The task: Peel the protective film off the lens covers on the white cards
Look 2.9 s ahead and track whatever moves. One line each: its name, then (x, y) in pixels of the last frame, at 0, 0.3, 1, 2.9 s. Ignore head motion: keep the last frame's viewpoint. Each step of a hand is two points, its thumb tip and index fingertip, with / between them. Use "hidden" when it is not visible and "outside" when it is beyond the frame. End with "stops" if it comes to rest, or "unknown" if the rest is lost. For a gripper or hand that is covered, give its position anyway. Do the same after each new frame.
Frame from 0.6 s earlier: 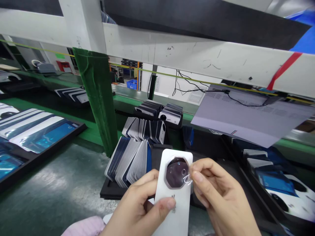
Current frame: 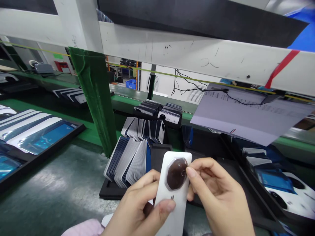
white card with black lens cover: (172, 198) (176, 208) outside (217, 218)
white card with black lens cover: hidden hidden (134, 225) outside
clear protective lens film: (178, 174) (178, 179) (214, 229) hidden
left hand: (176, 199)/(189, 198) (179, 204)/(189, 210) outside/(128, 207) outside
right hand: (184, 164)/(186, 172) (176, 183)/(175, 180) outside unknown

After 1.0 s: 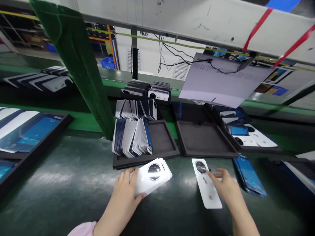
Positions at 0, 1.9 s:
white card with black lens cover: (207, 184) (203, 158)
white card with black lens cover: (147, 178) (210, 187)
left hand: (136, 189)/(139, 169) (209, 176)/(209, 186)

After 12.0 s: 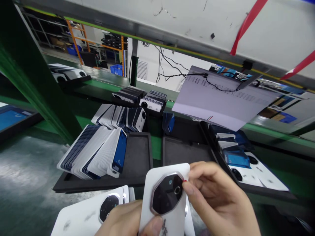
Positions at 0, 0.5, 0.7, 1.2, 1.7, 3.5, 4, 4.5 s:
white card with black lens cover: (163, 220) (168, 226) (169, 226) (150, 191) (160, 203) (236, 161) outside hidden
clear protective lens film: hidden hidden hidden (134, 203) (180, 189) (237, 71) outside hidden
small red sticker: (184, 182) (190, 188) (193, 190) (166, 160) (177, 170) hidden hidden hidden
right hand: (183, 177)/(188, 179) (178, 194)/(181, 172) (186, 182)/(181, 170) (147, 197)/(145, 198) (181, 171)/(183, 180) unknown

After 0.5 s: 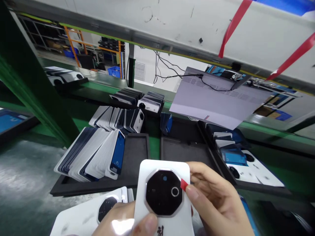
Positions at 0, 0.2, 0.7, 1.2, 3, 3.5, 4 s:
white card with black lens cover: (162, 222) (164, 221) (147, 190) (158, 202) (219, 156) outside hidden
clear protective lens film: hidden hidden (132, 202) (175, 187) (219, 74) outside hidden
small red sticker: (184, 185) (186, 187) (163, 159) (173, 169) hidden hidden hidden
right hand: (172, 191)/(176, 170) (180, 179)/(176, 168) (144, 196)/(142, 197) (176, 169)/(179, 178) unknown

